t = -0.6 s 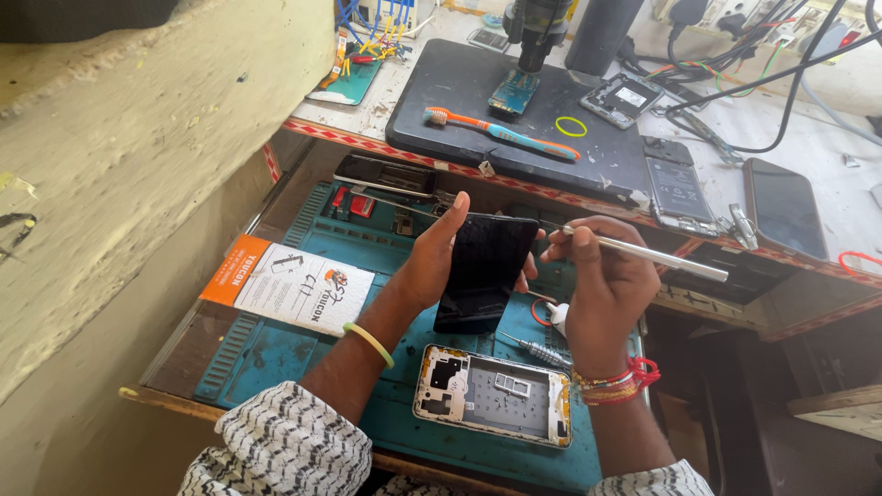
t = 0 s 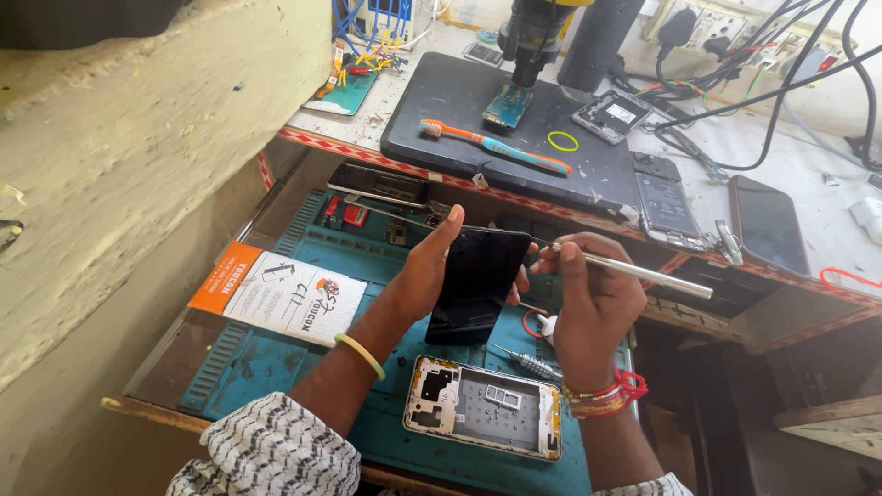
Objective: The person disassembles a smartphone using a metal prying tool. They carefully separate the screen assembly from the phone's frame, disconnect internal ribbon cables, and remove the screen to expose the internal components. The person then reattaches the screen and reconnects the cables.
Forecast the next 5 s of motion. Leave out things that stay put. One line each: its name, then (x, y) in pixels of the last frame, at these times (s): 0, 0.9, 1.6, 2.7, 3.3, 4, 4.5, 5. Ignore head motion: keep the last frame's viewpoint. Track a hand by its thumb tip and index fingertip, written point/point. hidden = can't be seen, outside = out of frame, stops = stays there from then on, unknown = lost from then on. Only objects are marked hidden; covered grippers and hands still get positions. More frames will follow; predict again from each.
silver metal prying tool: (624, 269) (628, 256) (625, 273) (617, 245) (639, 272) (639, 274) (618, 282) (636, 237)
left hand: (453, 203)/(529, 249) (457, 213)/(523, 260) (464, 218)/(518, 267) (467, 221)/(509, 258) (469, 216)/(529, 266) (473, 219)/(526, 266) stops
right hand: (567, 245)/(563, 242) (562, 246)/(551, 242) (555, 257)/(547, 248) (578, 251)/(553, 254) (566, 259)/(559, 252) (565, 258)/(559, 253) (549, 261)/(545, 258) (563, 248)/(555, 250)

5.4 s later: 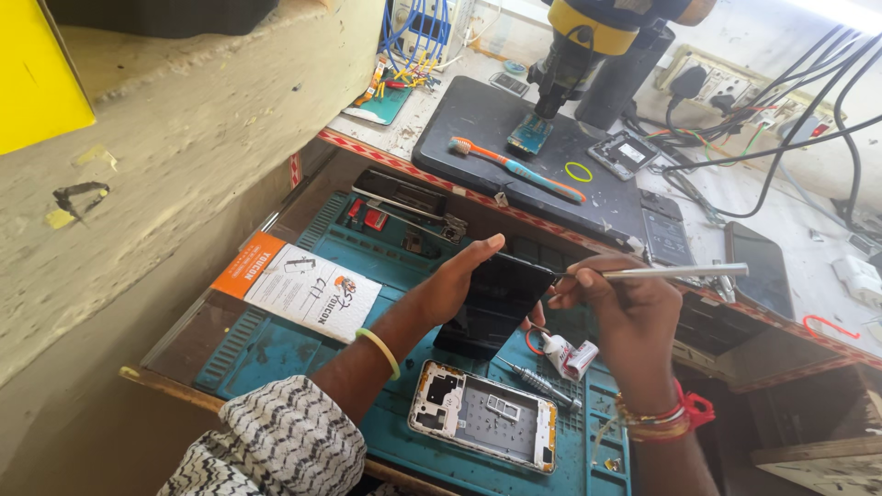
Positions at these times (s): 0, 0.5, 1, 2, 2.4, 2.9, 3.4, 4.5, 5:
silver metal prying tool: (650, 271) (655, 265) (696, 295) (630, 293) (614, 304) (602, 329) (582, 322) (564, 332) (579, 229)
left hand: (498, 236)/(542, 288) (500, 243)/(521, 253) (494, 223)/(553, 283) (501, 235)/(541, 281) (507, 251)/(540, 283) (520, 310)/(531, 297) (523, 308)/(531, 311) (527, 297)/(534, 306) (518, 308)/(547, 302)
right hand: (582, 273)/(573, 271) (592, 271)/(580, 273) (619, 272)/(611, 261) (558, 276)/(558, 265) (549, 277)/(553, 268) (543, 288)/(550, 275) (526, 284)/(533, 271) (518, 286)/(523, 273) (531, 258)/(528, 252)

